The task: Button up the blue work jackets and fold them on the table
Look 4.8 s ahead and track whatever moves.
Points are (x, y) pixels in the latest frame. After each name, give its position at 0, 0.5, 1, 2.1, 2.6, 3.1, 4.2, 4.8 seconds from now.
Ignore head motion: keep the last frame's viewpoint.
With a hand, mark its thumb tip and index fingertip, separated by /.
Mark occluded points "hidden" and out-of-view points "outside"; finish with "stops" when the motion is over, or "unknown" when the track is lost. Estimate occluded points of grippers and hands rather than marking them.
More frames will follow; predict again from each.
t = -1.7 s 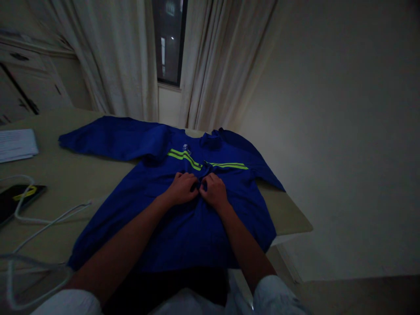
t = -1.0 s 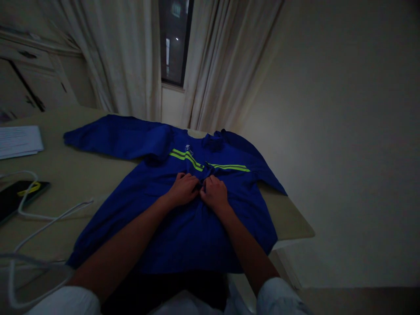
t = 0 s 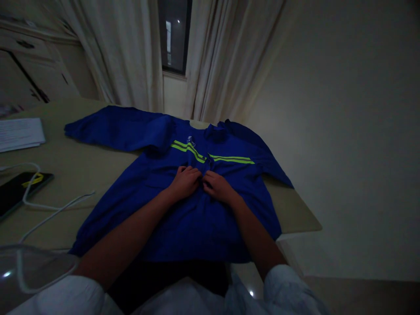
blue work jacket with yellow-green stripes: (200, 182) (201, 182) (201, 182) (201, 183) (202, 183) (202, 183) (200, 169) (200, 171)
left hand: (197, 181)/(200, 182) (195, 180)/(200, 181) (199, 181)/(200, 181) (201, 181)/(199, 182) (202, 180)/(199, 183) (201, 178)/(201, 179) (195, 170)/(198, 161) (193, 178)/(199, 172)
right hand: (204, 185)/(202, 186) (205, 181)/(202, 180) (206, 183)/(204, 181) (205, 180)/(205, 180) (204, 181)/(205, 180) (205, 179)/(206, 174) (206, 161)/(203, 153) (206, 182)/(202, 183)

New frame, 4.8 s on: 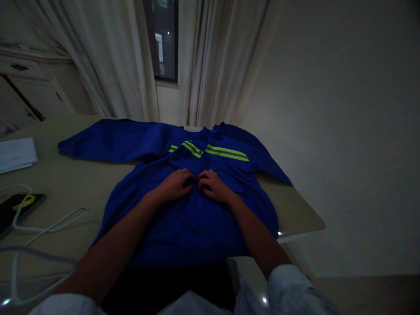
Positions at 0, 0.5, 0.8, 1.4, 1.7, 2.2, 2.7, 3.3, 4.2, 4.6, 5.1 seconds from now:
left hand: (190, 184)/(195, 177) (190, 183)/(192, 183) (192, 182)/(194, 180) (191, 182)/(190, 182) (191, 183)/(189, 184) (191, 183)/(192, 182) (190, 183)/(193, 182) (190, 183)/(193, 182) (190, 184)/(193, 182) (190, 184)/(187, 184) (190, 182)/(188, 182)
right hand: (204, 188)/(200, 189) (191, 189)/(202, 188) (196, 180)/(199, 180) (197, 180)/(198, 178) (197, 182)/(197, 180) (195, 181)/(198, 180) (195, 181)/(198, 182) (194, 181)/(197, 181) (195, 184)/(197, 180) (195, 183)/(196, 182) (197, 181)/(197, 181)

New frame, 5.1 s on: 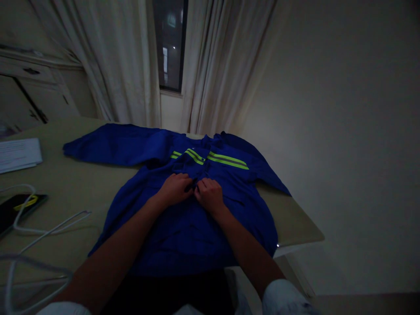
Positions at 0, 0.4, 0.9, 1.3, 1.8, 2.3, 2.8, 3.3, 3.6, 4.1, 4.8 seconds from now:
left hand: (191, 188)/(189, 189) (191, 191)/(197, 187) (186, 182)/(189, 179) (185, 181)/(186, 177) (185, 182)/(188, 177) (183, 185)/(186, 183) (184, 183)/(186, 181) (184, 185)/(185, 185) (184, 184)/(187, 185) (186, 184)/(189, 179) (184, 182)/(189, 183)
right hand: (198, 187)/(198, 188) (197, 188)/(198, 188) (191, 181)/(191, 181) (189, 179)/(191, 178) (191, 177)/(192, 178) (191, 182)/(192, 180) (192, 180)/(193, 180) (191, 184)/(192, 182) (188, 188)/(189, 186) (191, 183)/(191, 182) (192, 183)/(190, 182)

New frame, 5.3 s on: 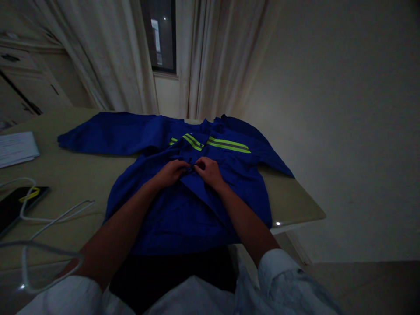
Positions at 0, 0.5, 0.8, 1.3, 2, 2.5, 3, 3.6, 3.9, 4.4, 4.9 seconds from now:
blue work jacket with yellow-green stripes: (194, 170) (197, 171) (203, 177) (200, 175) (199, 173) (199, 168) (197, 171) (198, 163) (198, 165) (196, 170) (193, 173)
left hand: (188, 171)/(194, 170) (183, 158)/(189, 156) (198, 203)/(205, 189) (198, 164)/(200, 160) (199, 134)/(201, 128) (200, 128)/(198, 124) (195, 139)/(198, 136) (201, 156)/(203, 146) (184, 184)/(192, 180) (175, 244)/(178, 214) (178, 242)/(193, 224)
right hand: (194, 167)/(195, 167) (223, 155)/(220, 163) (231, 187)/(228, 189) (215, 151)/(214, 146) (213, 135)/(221, 129) (217, 132)/(216, 127) (216, 144)/(217, 138) (210, 125)/(209, 120) (182, 194)/(179, 171) (191, 226)/(188, 226) (220, 207)/(220, 196)

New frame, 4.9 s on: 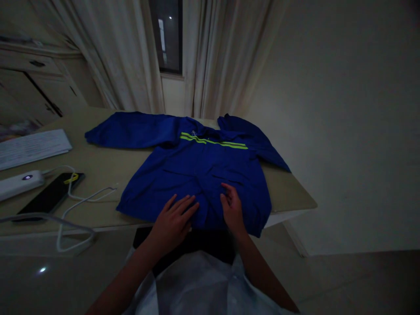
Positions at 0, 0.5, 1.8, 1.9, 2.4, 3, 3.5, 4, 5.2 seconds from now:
left hand: (188, 219)/(200, 206) (186, 199)/(186, 197) (205, 190)/(205, 190) (204, 188)/(204, 191) (197, 180)/(196, 182) (199, 180)/(201, 179) (199, 180)/(201, 178) (197, 180)/(200, 180) (193, 177)/(199, 177)
right hand: (222, 193)/(222, 184) (229, 200)/(230, 189) (213, 182)/(216, 174) (216, 177)/(217, 173) (202, 176)/(203, 175) (202, 177)/(204, 179) (203, 174)/(202, 173) (204, 175)/(202, 175) (202, 180)/(202, 177)

